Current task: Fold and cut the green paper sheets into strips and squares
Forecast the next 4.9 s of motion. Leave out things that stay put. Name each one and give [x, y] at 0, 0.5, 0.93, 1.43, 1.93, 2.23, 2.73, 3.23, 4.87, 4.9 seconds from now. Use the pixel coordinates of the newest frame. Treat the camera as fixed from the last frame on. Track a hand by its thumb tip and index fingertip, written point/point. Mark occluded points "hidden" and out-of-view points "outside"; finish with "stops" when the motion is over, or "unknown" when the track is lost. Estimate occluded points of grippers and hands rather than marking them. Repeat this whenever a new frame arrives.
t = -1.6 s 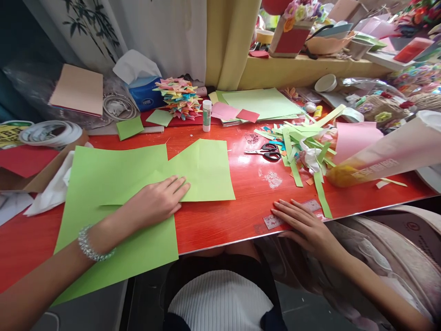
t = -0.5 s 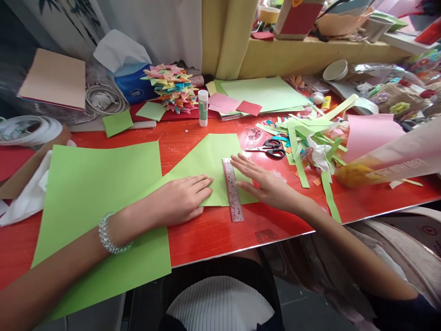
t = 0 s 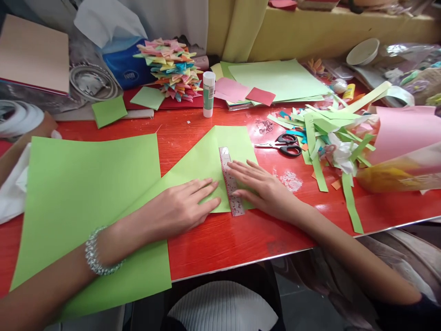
folded green paper sheet: [200, 165] [201, 166] [201, 166] [199, 174] [196, 181] [195, 185] [192, 188] [190, 188] [192, 170] [192, 170]
right hand: [234, 192]/[224, 169] [232, 200]/[222, 176] [233, 200]/[221, 176] [234, 199]/[220, 175] [233, 200]/[220, 175] [233, 200]/[221, 175] [233, 199]/[222, 177] [233, 201]/[229, 177] [232, 219]/[224, 169] [232, 219]/[224, 169]

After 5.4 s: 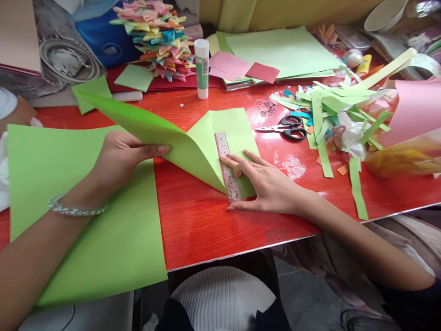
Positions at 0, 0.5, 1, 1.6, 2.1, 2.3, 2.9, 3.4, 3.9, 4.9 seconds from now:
folded green paper sheet: [176, 143] [170, 118] [178, 178] [163, 159] [156, 94] [156, 97] [169, 166] [160, 100] [174, 180] [178, 177]
pink patterned ruler: [227, 169] [230, 183] [227, 170] [229, 181] [229, 174] [228, 174] [227, 173] [227, 170] [224, 160] [218, 142]
left hand: [170, 150]/[169, 144] [167, 132]/[169, 125] [168, 153]/[184, 156] [175, 154]/[183, 153] [187, 138]/[184, 135] [183, 141]/[185, 135] [180, 144]/[191, 144] [188, 127]/[189, 120] [186, 145]/[198, 143] [186, 146]/[198, 142]
right hand: [229, 208]/[220, 156] [229, 208]/[222, 156] [228, 208]/[220, 156] [228, 208]/[222, 157] [228, 208]/[225, 171] [228, 208]/[222, 167] [229, 208]/[223, 161] [228, 209]/[220, 166] [227, 176]/[219, 156] [220, 150]/[205, 128]

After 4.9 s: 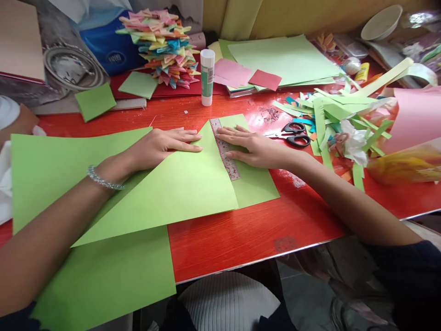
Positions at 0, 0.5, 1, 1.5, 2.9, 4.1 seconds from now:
folded green paper sheet: [185, 186] [184, 186] [189, 185] [191, 174] hidden [184, 170]
pink patterned ruler: [224, 150] [224, 148] [221, 138] [218, 126] hidden [229, 156]
left hand: [193, 155]/[204, 150] [192, 154]/[203, 150] [193, 151]/[206, 147] [194, 140]/[200, 140] unknown

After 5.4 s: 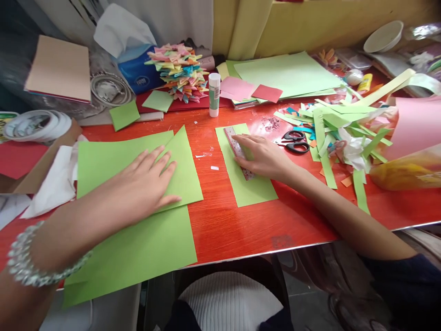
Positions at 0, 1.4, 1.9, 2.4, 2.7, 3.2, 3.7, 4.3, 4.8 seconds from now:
folded green paper sheet: [178, 173] [125, 156] [187, 222] [210, 201] [196, 169] [229, 191] [276, 193] [252, 217] [259, 238]
pink patterned ruler: [238, 152] [327, 206] outside stops
rectangular green paper offcut: [248, 175] [276, 147] stops
left hand: [177, 198]/[173, 163] [23, 148]/[33, 133] [128, 208]/[123, 214] unknown
right hand: [238, 156]/[232, 135] [307, 201]/[303, 175] [247, 177]/[228, 172] [273, 166]/[256, 164] [283, 172]/[248, 167] [262, 177]/[250, 173] [377, 156]/[279, 149] [280, 189]/[263, 186] [301, 174]/[301, 193]

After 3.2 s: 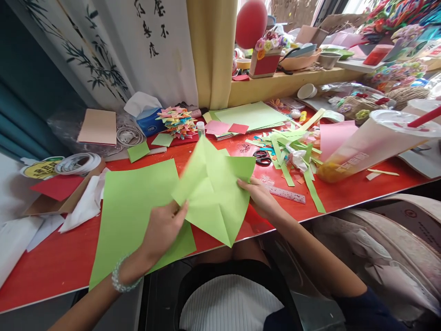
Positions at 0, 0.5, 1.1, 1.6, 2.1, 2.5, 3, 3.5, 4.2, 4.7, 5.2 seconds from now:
folded green paper sheet: [215, 190] [238, 183] [225, 196] [230, 207] [236, 207] [240, 212] [240, 212] [242, 211] [243, 211] [236, 208] [237, 210]
left hand: [188, 207]/[196, 203] [202, 224]/[224, 206] [222, 175]/[209, 155] [221, 165]/[212, 146] [215, 161]/[213, 168] [217, 167]/[215, 171] [221, 165]/[218, 163] [218, 168]/[214, 164] [217, 166]/[210, 158] [223, 169]/[218, 170] [222, 170]/[218, 172]
right hand: [235, 179]/[228, 179] [276, 156]/[238, 160] [234, 176]/[230, 180] [241, 167]/[250, 181] [237, 170]/[228, 165] [237, 164]/[233, 173] [239, 163]/[231, 162] [244, 160]/[238, 152] [244, 162]/[241, 150] [243, 162]/[241, 151] [248, 156]/[241, 161]

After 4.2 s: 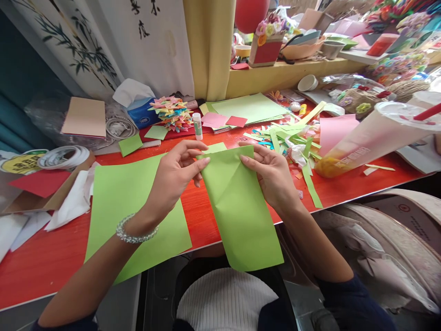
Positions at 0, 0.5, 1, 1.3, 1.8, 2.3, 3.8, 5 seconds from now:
folded green paper sheet: [240, 208] [233, 205] [234, 207] [240, 215] [242, 211] [238, 212] [231, 189] [236, 179]
left hand: [213, 160]/[206, 152] [219, 164]/[214, 165] [219, 165]/[215, 166] [210, 158]/[204, 176] [213, 164]/[196, 180] [210, 168]/[199, 182] [219, 153]/[204, 161] [228, 283]/[234, 299]
right hand: [242, 156]/[239, 143] [241, 156]/[239, 145] [247, 150]/[239, 155] [245, 149]/[239, 156] [234, 148]/[231, 143] [198, 158]/[201, 163] [205, 144]/[210, 150] [219, 138]/[220, 144]

